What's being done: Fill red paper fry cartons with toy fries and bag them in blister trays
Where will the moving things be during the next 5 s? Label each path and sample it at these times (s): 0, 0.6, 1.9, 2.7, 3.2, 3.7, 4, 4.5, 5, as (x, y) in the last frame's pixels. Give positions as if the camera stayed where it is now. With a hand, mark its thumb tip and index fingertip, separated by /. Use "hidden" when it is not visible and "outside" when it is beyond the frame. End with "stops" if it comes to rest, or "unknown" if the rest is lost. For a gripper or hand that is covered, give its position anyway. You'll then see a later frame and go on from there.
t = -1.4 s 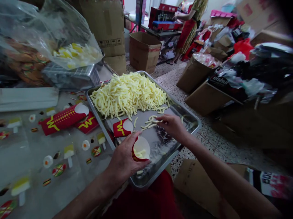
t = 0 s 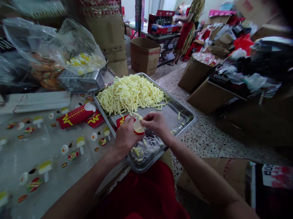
red paper fry carton: (139, 127) (112, 131) (70, 129) (67, 126) (64, 129) stops
red paper fry carton: (121, 122) (121, 122) (121, 122) (121, 122) (117, 121) (111, 121) (116, 122) (128, 130) (131, 118)
stack of red fry cartons: (76, 116) (76, 116) (97, 96) (97, 110) (89, 106) (96, 108) stops
left hand: (141, 133)/(137, 117) (120, 136)/(107, 118) (62, 129)/(61, 126) (76, 126)/(73, 120) (126, 120)/(129, 115) (112, 124)/(113, 104) (118, 125)/(116, 109) (124, 127)/(131, 119) (132, 122)/(132, 111)
right hand: (141, 121)/(142, 123) (112, 138)/(109, 137) (94, 107)/(97, 86) (104, 119)/(94, 100) (100, 108)/(91, 101) (138, 132)/(132, 119) (134, 129)/(132, 129) (135, 125)/(133, 125) (133, 118)/(130, 118)

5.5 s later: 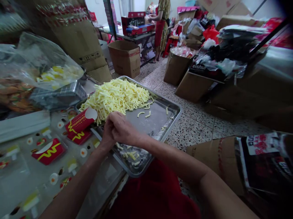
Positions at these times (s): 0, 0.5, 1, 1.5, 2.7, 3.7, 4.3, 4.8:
red paper fry carton: (121, 123) (121, 122) (123, 123) (136, 126) (126, 124) (110, 126) (122, 127) (125, 127)
left hand: (122, 123)/(119, 120) (129, 127)/(121, 114) (129, 128)/(122, 115) (140, 133)/(134, 117) (133, 128)/(125, 115) (121, 130)/(109, 116) (127, 134)/(120, 118) (127, 129)/(122, 117)
right hand: (116, 129)/(109, 126) (148, 107)/(145, 107) (153, 112)/(148, 107) (141, 114)/(143, 115) (132, 111)/(131, 111) (147, 112)/(147, 112) (142, 126)/(140, 127) (125, 129)/(124, 132)

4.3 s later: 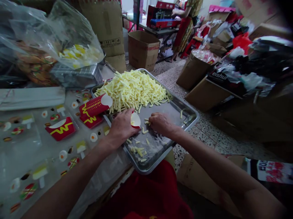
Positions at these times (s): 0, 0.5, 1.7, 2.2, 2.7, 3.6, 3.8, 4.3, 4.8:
red paper fry carton: (135, 120) (137, 121) (34, 150) (23, 155) (22, 151) stops
stack of red fry cartons: (95, 106) (95, 106) (95, 106) (85, 112) (94, 108) (92, 111) stops
red paper fry carton: hidden hidden hidden hidden (101, 106) (113, 120) (123, 115) (120, 108) (123, 111)
left hand: (139, 129)/(135, 111) (140, 123)/(138, 110) (28, 168)/(18, 141) (32, 140)/(30, 128) (104, 115)/(103, 96) (125, 127)/(115, 107) (130, 124)/(120, 101) (129, 116)/(119, 95) (132, 121)/(121, 98)
right hand: (154, 123)/(151, 125) (139, 123)/(137, 126) (19, 148)/(23, 146) (73, 107)/(82, 108) (102, 106)/(105, 111) (151, 108)/(145, 109) (140, 109)/(135, 102) (152, 112)/(150, 110) (150, 111)/(147, 108)

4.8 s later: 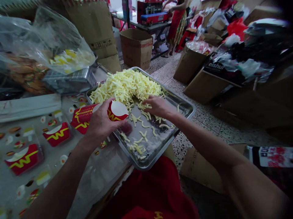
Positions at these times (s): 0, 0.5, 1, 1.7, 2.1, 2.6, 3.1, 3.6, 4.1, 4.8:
red paper fry carton: (118, 111) (119, 110) (120, 114) (121, 118) (121, 120) (127, 120) (131, 124) (139, 114) (136, 109) (94, 131)
left hand: (127, 120)/(114, 99) (128, 119)/(117, 98) (129, 123)/(118, 100) (130, 127)/(121, 105) (130, 129)/(121, 107) (134, 131)/(127, 107) (134, 132)/(132, 111) (144, 124)/(141, 108) (143, 116)/(136, 100) (110, 138)/(94, 118)
right hand: (146, 109)/(143, 106) (154, 108)/(153, 103) (157, 124)/(157, 126) (152, 127)/(153, 127) (158, 134)/(160, 135) (147, 130)/(152, 124) (151, 128)/(153, 130) (143, 113)/(144, 119) (161, 119)/(158, 118) (144, 134)/(140, 130)

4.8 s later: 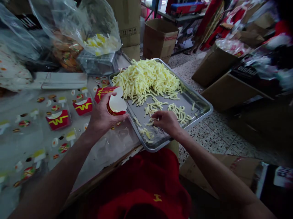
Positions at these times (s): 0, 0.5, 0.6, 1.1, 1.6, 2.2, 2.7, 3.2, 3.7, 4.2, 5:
red paper fry carton: (117, 105) (110, 105) (112, 106) (138, 111) (160, 97) (167, 95) (160, 95) (160, 107) (161, 110) (125, 114) outside
left hand: (128, 114)/(118, 95) (125, 115)/(115, 96) (125, 116)/(117, 96) (144, 120)/(141, 100) (163, 103)/(158, 91) (170, 102)/(166, 87) (165, 105)/(159, 89) (159, 115)/(159, 102) (164, 119)/(163, 105) (134, 112)/(133, 102) (19, 147)/outside
right hand: (156, 121)/(152, 117) (145, 121)/(142, 118) (139, 121)/(138, 121) (144, 107)/(143, 103) (159, 94)/(159, 95) (176, 92)/(177, 93) (175, 112)/(178, 110) (174, 111)/(173, 108) (162, 112)/(155, 111) (133, 116)/(132, 120) (26, 133)/(20, 137)

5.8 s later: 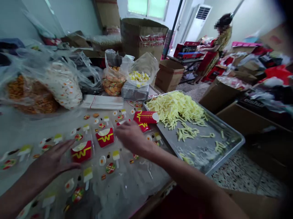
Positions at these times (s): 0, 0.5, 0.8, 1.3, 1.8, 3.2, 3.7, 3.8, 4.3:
red paper fry carton: (81, 151) (90, 150) (95, 149) (104, 148) stops
red paper fry carton: hidden hidden (165, 116) (177, 130) (183, 133) (196, 126) (180, 122) (183, 124) (180, 120)
left hand: (81, 159)/(80, 142) (154, 121)/(155, 113) (159, 124)/(161, 109) (175, 137)/(182, 124) (184, 139)/(186, 121) (197, 131)/(197, 117) (184, 130)/(182, 114) stops
right hand: (120, 134)/(117, 136) (155, 117)/(153, 118) (168, 120)/(166, 122) (179, 135)/(177, 137) (197, 129)/(197, 126) (201, 129)/(197, 131) (203, 133)/(200, 133) (200, 125)/(198, 126) (193, 119)/(190, 119)

